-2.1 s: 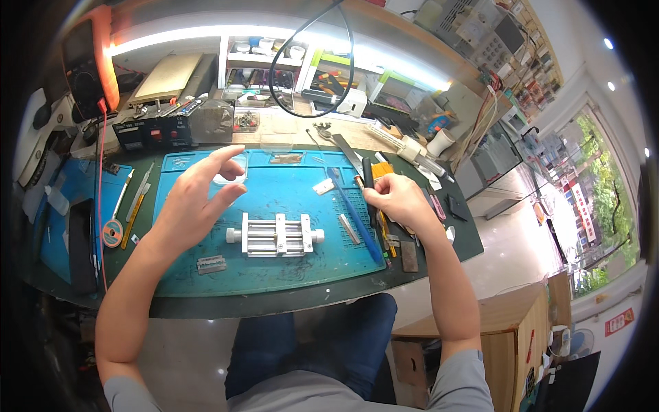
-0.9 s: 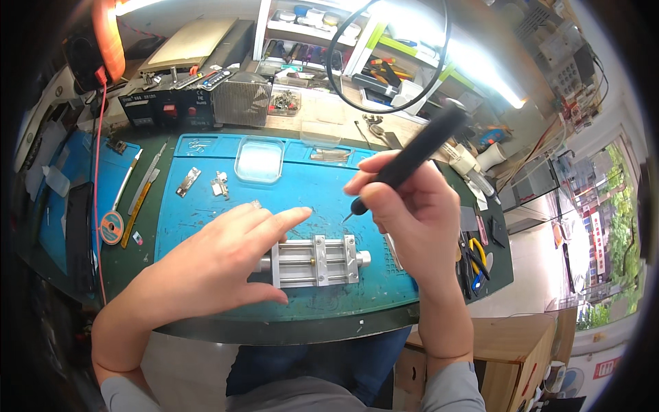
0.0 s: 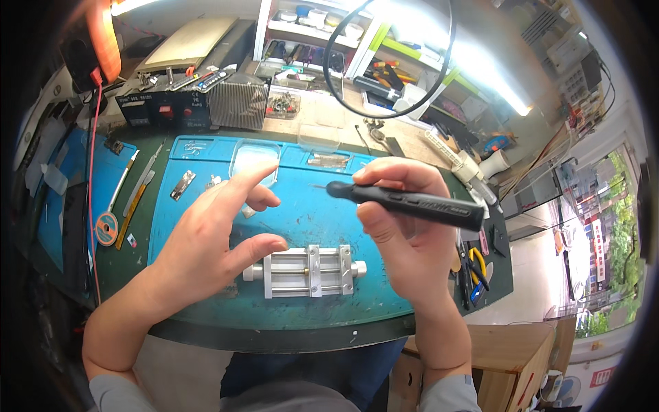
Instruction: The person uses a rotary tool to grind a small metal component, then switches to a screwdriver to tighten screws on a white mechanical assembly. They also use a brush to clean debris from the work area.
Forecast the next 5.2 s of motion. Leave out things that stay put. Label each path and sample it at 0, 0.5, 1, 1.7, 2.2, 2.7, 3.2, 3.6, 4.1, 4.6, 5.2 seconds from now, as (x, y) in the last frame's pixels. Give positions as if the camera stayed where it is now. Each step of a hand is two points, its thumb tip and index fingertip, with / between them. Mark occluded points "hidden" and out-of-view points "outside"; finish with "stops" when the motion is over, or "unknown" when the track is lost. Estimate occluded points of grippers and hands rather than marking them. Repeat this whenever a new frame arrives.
black pen-shaped rotary tool: (404, 203) (404, 195) (395, 195) (401, 192) (397, 202) (396, 216) (390, 246) (388, 220) (386, 226) stops
left hand: (286, 252)/(269, 167) (281, 238)/(265, 155) (282, 235)/(261, 152) (341, 257)/(355, 166) (340, 250)/(333, 147) (337, 257)/(328, 154) (318, 269)/(318, 174) (315, 270)/(314, 169) (316, 272)/(313, 176) stops
right hand: (349, 218)/(374, 173) (358, 213)/(392, 173) (352, 213)/(374, 181) (329, 238)/(355, 186) (362, 233)/(379, 183) (317, 248)/(338, 214) (297, 259)/(329, 241) (308, 233)/(324, 236) (302, 237)/(323, 243) (303, 237)/(325, 245) (308, 238)/(328, 246)

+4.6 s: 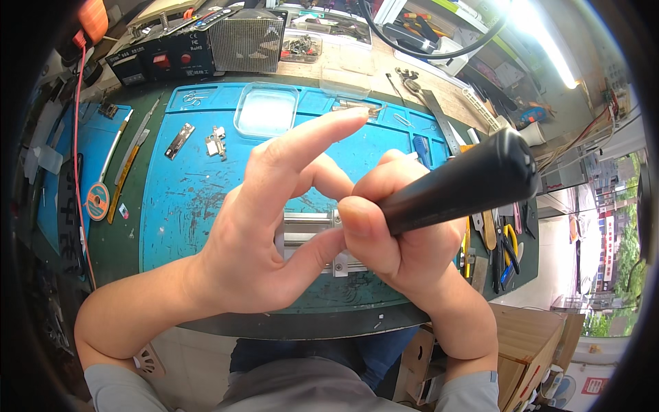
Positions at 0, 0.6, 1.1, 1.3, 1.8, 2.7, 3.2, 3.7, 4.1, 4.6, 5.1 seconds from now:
black pen-shaped rotary tool: (441, 194) (442, 197) (439, 198) (440, 196) (434, 198) (435, 201) (436, 194) (438, 192) (441, 180) (442, 186) (442, 186)
left hand: (336, 243)/(342, 120) (340, 245)/(342, 119) (339, 250)/(346, 125) (337, 253)/(353, 134) (327, 253)/(353, 138) (327, 253)/(355, 139) (324, 241)/(348, 141) (324, 237)/(349, 152) (325, 238)/(337, 126) (327, 239)/(340, 128) (322, 242)/(345, 131)

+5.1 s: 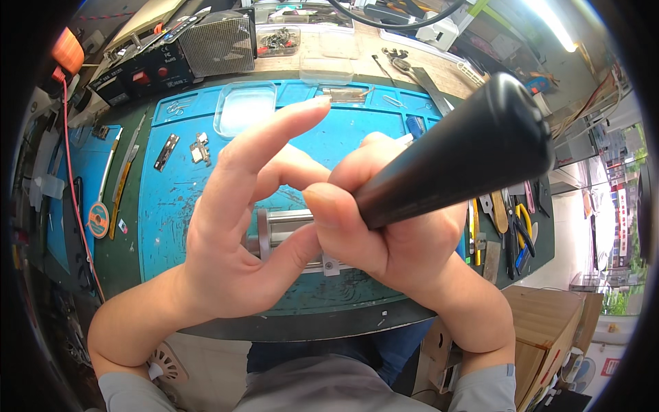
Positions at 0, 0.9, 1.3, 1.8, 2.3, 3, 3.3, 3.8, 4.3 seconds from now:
black pen-shaped rotary tool: (432, 169) (427, 171) (425, 168) (426, 163) (424, 159) (425, 159) (427, 160) (421, 162) (420, 163)
left hand: (310, 241)/(310, 120) (314, 254)/(300, 113) (315, 253)/(310, 119) (315, 251)/(304, 117) (311, 245)/(305, 113) (310, 239)/(303, 111) (310, 243)/(299, 108) (322, 261)/(311, 126) (320, 254)/(311, 130)

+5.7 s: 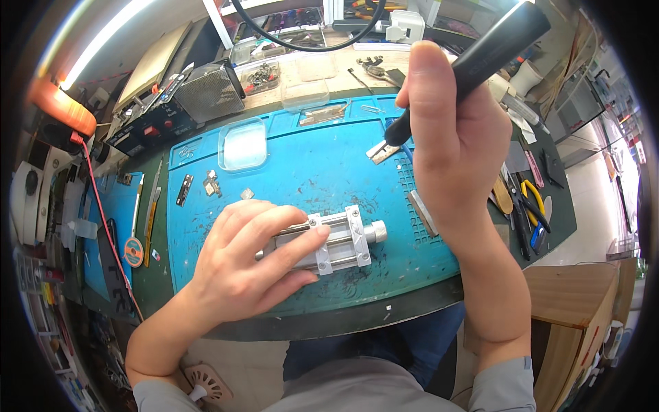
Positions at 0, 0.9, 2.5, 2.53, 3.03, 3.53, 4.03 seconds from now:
black pen-shaped rotary tool: (463, 75) (426, 176) (422, 187) (425, 188) (431, 188) stops
left hand: (308, 279)/(318, 235) (276, 230)/(259, 231) (268, 236)/(259, 194) (268, 236)/(259, 194) (266, 236)/(257, 193) stops
right hand: (410, 54)/(398, 99) (339, 199)/(367, 201) (328, 212)/(357, 207) (328, 212)/(356, 209) (325, 215)/(362, 219) (330, 212)/(364, 214) (332, 207)/(361, 208)

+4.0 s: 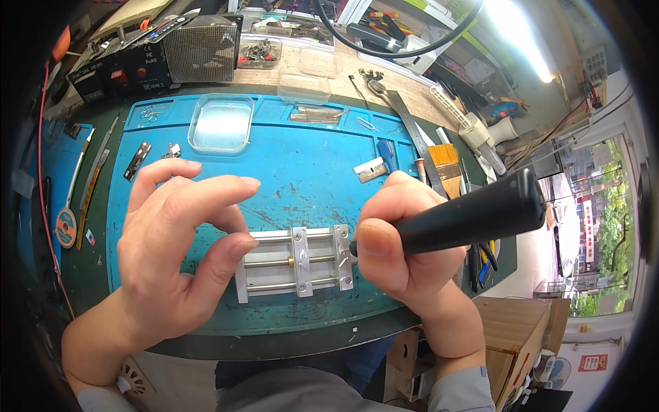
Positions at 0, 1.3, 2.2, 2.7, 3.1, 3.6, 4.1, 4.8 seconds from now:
black pen-shaped rotary tool: (446, 225) hidden (445, 276) (410, 288) (406, 281) (471, 230) (451, 212) (446, 207)
left hand: (247, 244)/(240, 186) (244, 237)/(242, 187) (364, 294)/(400, 234) (385, 293)/(439, 289) (380, 292)/(418, 283) (381, 247)/(388, 144) (323, 243)/(354, 159) (322, 241)/(350, 157)

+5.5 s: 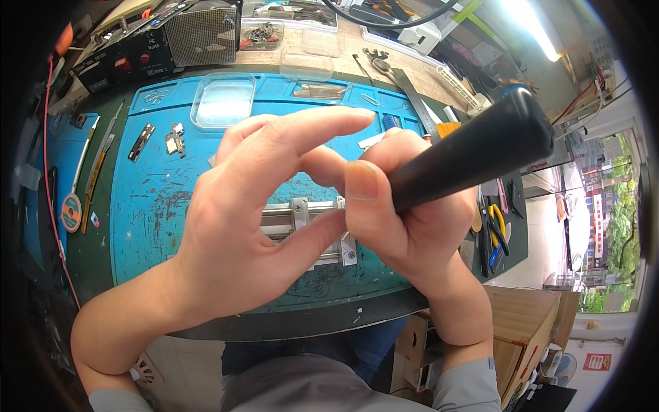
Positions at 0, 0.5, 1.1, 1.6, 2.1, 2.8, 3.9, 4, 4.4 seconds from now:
left hand: (319, 216)/(347, 118) (323, 222)/(350, 121) (323, 223)/(355, 123) (320, 220)/(353, 120) (320, 223)/(350, 123) (319, 222)/(348, 119) (323, 231)/(346, 124) stops

